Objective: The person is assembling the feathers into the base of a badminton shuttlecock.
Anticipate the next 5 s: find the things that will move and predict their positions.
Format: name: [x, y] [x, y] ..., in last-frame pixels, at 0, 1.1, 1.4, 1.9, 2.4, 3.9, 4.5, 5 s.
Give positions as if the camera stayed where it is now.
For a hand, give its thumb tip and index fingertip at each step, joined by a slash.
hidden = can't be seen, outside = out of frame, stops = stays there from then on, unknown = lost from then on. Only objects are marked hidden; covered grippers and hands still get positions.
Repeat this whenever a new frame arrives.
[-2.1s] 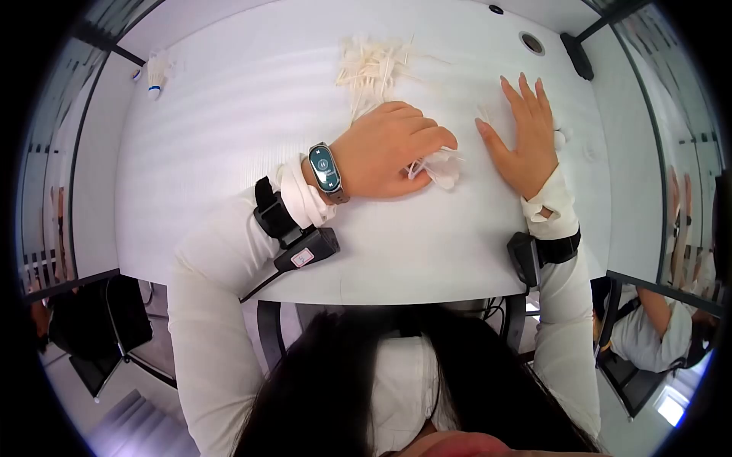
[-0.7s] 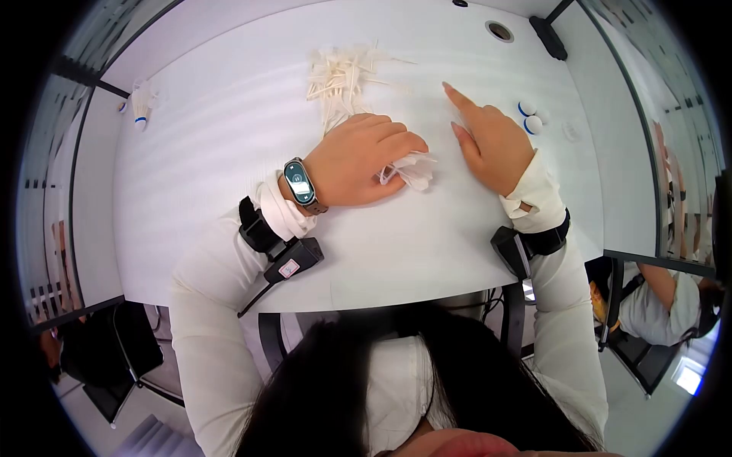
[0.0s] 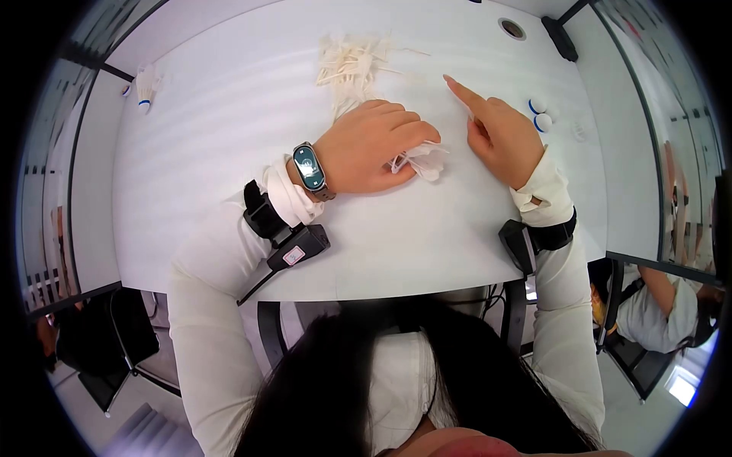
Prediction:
partly assembled white shuttlecock: [419, 161] [419, 159] [419, 158] [420, 158] [419, 154] [405, 146] stops
white feather: hidden [450, 109] [437, 111] [458, 98] [481, 105] [475, 126] [470, 128] [466, 120]
left hand: [409, 162]/[434, 142] [409, 160]/[433, 140] [410, 158]/[437, 137] [409, 159]/[443, 133] [409, 157]/[436, 133] [416, 162]/[419, 133] [415, 162]/[419, 132] [409, 158]/[410, 135]
right hand: [475, 124]/[450, 82] [457, 122]/[457, 88] [455, 125]/[454, 99] [455, 121]/[459, 96] [471, 106]/[481, 92] [450, 132]/[445, 131] [445, 135]/[441, 134] [450, 126]/[439, 125]

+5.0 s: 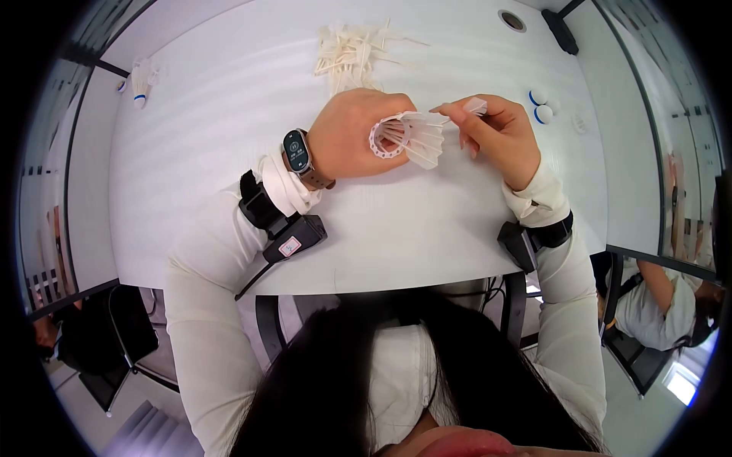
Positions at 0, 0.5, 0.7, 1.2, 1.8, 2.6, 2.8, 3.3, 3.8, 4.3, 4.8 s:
partly assembled white shuttlecock: [407, 137] [405, 128] [404, 127] [404, 130] [404, 130] [404, 130] [404, 130] [404, 130] [399, 99] [403, 94] [408, 103]
left hand: [408, 147]/[410, 124] [404, 143]/[403, 112] [406, 142]/[404, 111] [409, 144]/[405, 114] [409, 144]/[405, 115] [405, 142]/[405, 113] [405, 142]/[403, 114] [410, 144]/[408, 113] [420, 127]/[412, 77] [416, 119]/[414, 72] [418, 120]/[420, 82]
right hand: [450, 116]/[439, 115] [483, 86]/[451, 107] [481, 87]/[453, 107] [472, 93]/[469, 110] [470, 92]/[463, 113] [467, 96]/[462, 113] [466, 98]/[460, 112] [469, 96]/[467, 108] [485, 94]/[488, 109] [472, 117]/[467, 99] [464, 116]/[462, 106]

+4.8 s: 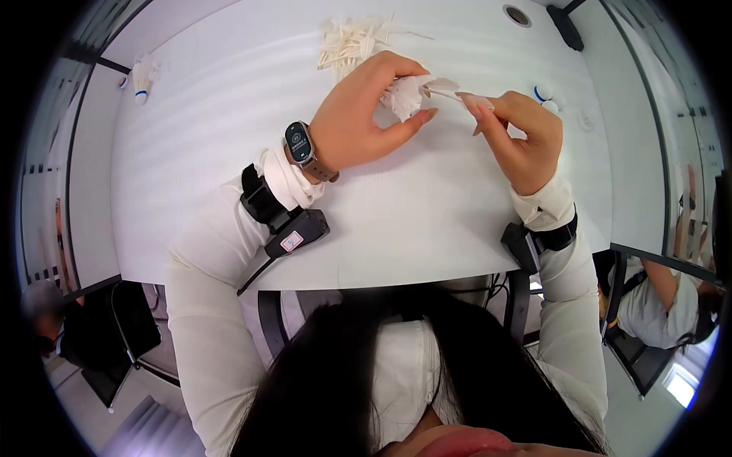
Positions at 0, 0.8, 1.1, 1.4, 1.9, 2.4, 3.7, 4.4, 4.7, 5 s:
right hand: [469, 109]/[467, 100] [472, 108]/[466, 99] [470, 107]/[465, 96] [470, 109]/[468, 98] [463, 117]/[462, 105] [471, 105]/[471, 99] [462, 117]/[464, 107] [466, 115]/[467, 102] [471, 119]/[472, 107] [474, 125]/[471, 105]

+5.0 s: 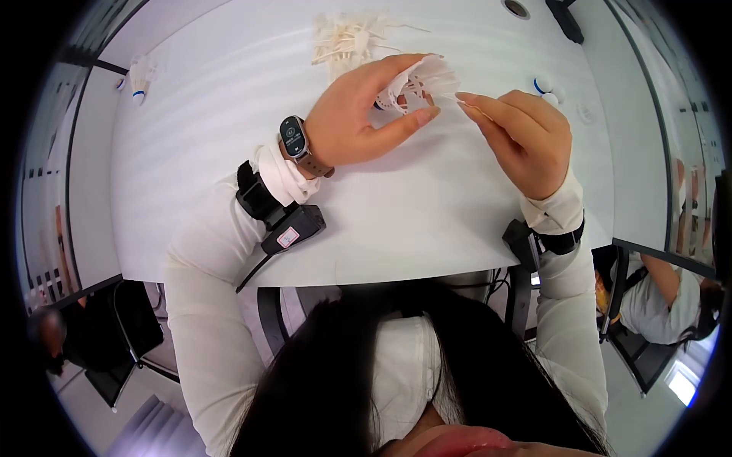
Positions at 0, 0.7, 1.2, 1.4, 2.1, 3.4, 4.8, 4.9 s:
white feather: [463, 104] [449, 113] [445, 112] [443, 112] [446, 108] [448, 107] [449, 120] [448, 122]
left hand: [425, 118]/[427, 62] [423, 118]/[421, 59] [422, 116]/[419, 60] [422, 116]/[418, 58] [421, 115]/[416, 59] [423, 112]/[418, 62] [424, 123]/[414, 56] [426, 121]/[412, 53]
right hand: [470, 117]/[466, 97] [464, 127]/[454, 103] [455, 126]/[451, 105] [454, 125]/[450, 109] [457, 119]/[453, 101] [465, 119]/[457, 97] [467, 137]/[456, 116] [465, 139]/[454, 118]

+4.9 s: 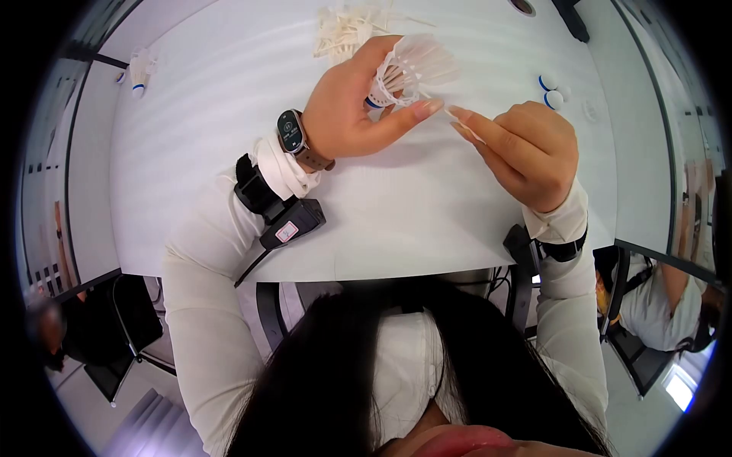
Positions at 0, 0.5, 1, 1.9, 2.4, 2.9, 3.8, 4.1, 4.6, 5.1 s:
partly assembled white shuttlecock: [407, 74] [411, 81] [417, 98] [423, 100] [423, 102] [422, 99] [421, 93] [418, 89] [420, 89] [413, 76]
white feather: [453, 117] [451, 116] [459, 115] [455, 114] [453, 111] [449, 106] [451, 103] [451, 96] [454, 93] hidden
left hand: [431, 115]/[417, 46] [430, 119]/[425, 52] [431, 133]/[423, 86] [431, 136]/[426, 84] [437, 138]/[423, 87] [430, 135]/[423, 79] [437, 127]/[423, 78] [436, 124]/[421, 74] [424, 121]/[420, 74] [427, 105]/[412, 61]
right hand: [471, 135]/[460, 112] [470, 132]/[464, 111] [459, 124]/[458, 115] [453, 124]/[456, 124] [450, 120]/[452, 123] [443, 112]/[458, 131] [449, 112]/[460, 118] [459, 109]/[464, 107] [471, 106]/[460, 100] [477, 87]/[448, 90]

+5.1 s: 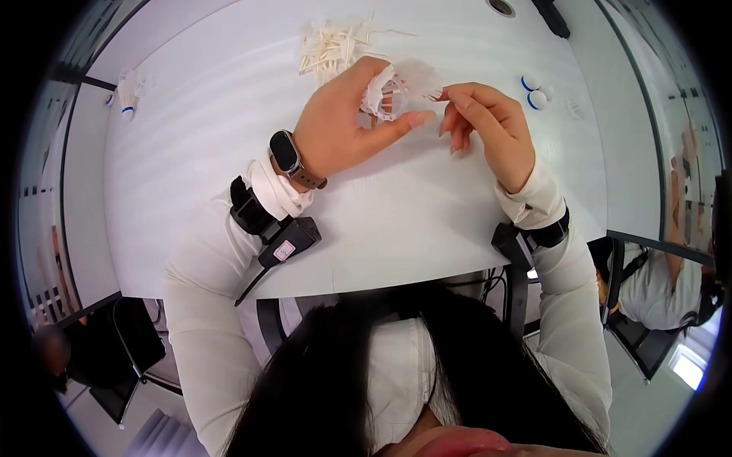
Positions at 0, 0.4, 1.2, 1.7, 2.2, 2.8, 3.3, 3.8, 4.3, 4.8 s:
partly assembled white shuttlecock: [397, 90] [391, 98] [405, 140] [358, 78] [377, 91] [402, 134] stops
white feather: hidden hidden [403, 85] [398, 84] [428, 91] [443, 107] [434, 100] [434, 99] [434, 97] [428, 100]
left hand: [411, 118]/[395, 75] [406, 114]/[395, 78] [397, 147]/[404, 124] [377, 92]/[356, 49] [387, 95]/[392, 51] [395, 123]/[412, 105] [385, 114]/[407, 106] [377, 113]/[410, 101] [384, 119]/[409, 99] [396, 131]/[416, 97]
right hand: [459, 97]/[431, 102] [459, 92]/[437, 81] [454, 93]/[438, 85] [426, 139]/[415, 99] [448, 103]/[439, 95] [474, 81]/[454, 100] [460, 98]/[442, 90] [455, 103]/[438, 88] [450, 99]/[433, 91] [444, 97]/[431, 96]

